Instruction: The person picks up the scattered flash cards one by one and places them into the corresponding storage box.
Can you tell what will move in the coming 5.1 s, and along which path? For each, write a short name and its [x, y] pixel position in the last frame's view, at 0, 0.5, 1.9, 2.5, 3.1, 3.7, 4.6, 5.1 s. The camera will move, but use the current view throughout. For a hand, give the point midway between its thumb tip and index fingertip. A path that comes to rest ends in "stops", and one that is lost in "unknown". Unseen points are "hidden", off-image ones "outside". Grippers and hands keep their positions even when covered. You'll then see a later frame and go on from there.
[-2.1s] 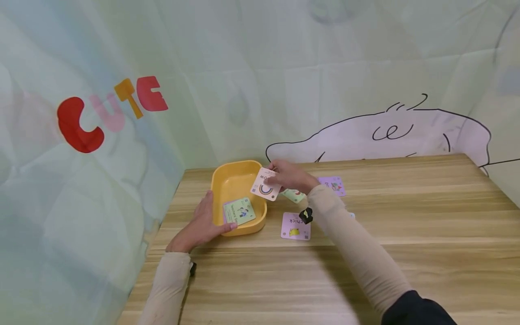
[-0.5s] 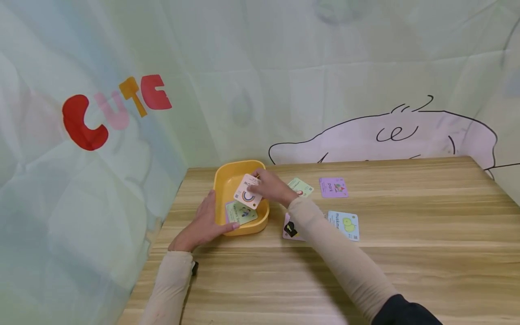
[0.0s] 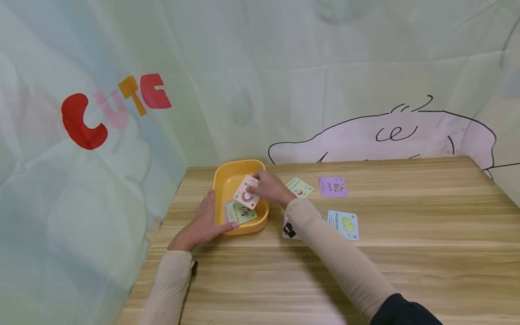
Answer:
peach rainbow flash card: [249, 192] [236, 214] stops
blue mushroom flash card: [343, 225] [343, 225] [343, 225] [343, 225] [342, 225] [343, 222] [327, 204] [309, 193]
right hand: [240, 186] [239, 186] [308, 188] [325, 215] [327, 221] [328, 212] [316, 194] [299, 183]

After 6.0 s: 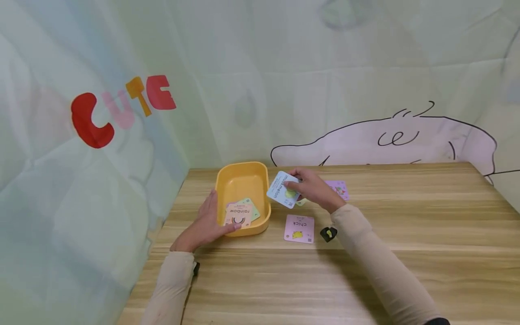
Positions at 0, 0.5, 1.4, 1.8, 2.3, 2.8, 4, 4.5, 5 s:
blue mushroom flash card: [284, 190] [272, 189] [257, 195] [252, 196] [252, 196] [252, 196] [253, 210] stops
right hand: [274, 181] [262, 181] [247, 187] [243, 188] [243, 187] [243, 188] [272, 187] [292, 185] [307, 184]

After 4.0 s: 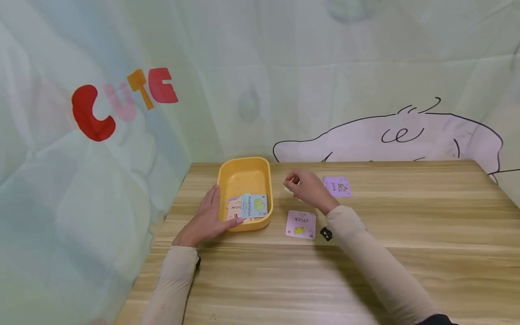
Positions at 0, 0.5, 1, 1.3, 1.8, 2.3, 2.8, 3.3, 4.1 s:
right hand: [274, 183] [295, 182] [310, 181] [316, 180] [322, 182] stops

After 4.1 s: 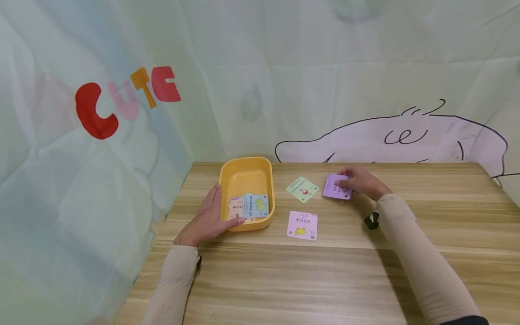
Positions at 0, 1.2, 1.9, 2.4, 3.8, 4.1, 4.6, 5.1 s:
purple flash card: [337, 187] [311, 179] [282, 183] [268, 188] [251, 210] stops
right hand: [325, 181] [299, 173] [270, 175] [257, 180] [251, 185] [252, 185] [268, 188] [285, 196]

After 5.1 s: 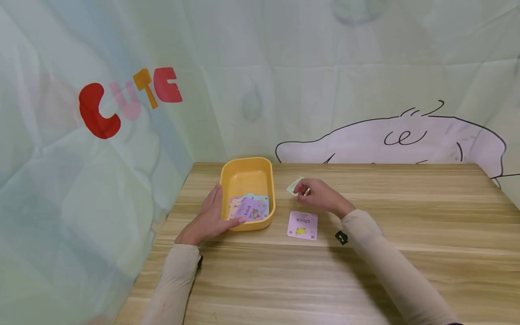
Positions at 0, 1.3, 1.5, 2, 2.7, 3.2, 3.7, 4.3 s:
pink chick flash card: [302, 225] [302, 226] [302, 226] [303, 225] [303, 222] [301, 219] [298, 214] [283, 202]
right hand: [286, 196] [295, 221] [295, 221] [293, 222] [293, 219] [292, 214] [289, 208] [275, 199]

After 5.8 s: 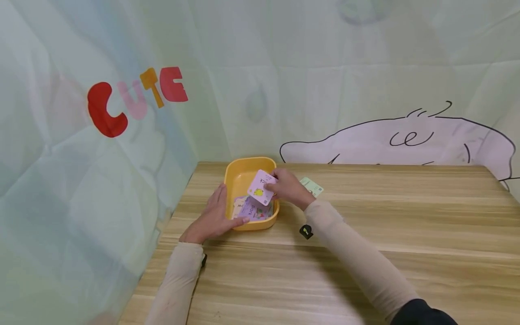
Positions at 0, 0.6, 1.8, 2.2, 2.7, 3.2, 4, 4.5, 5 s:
pink chick flash card: [262, 187] [261, 190] [258, 204] stops
right hand: [256, 184] [256, 188] [254, 191] [254, 192] [256, 190] [268, 191] [286, 187] [293, 182] [294, 183]

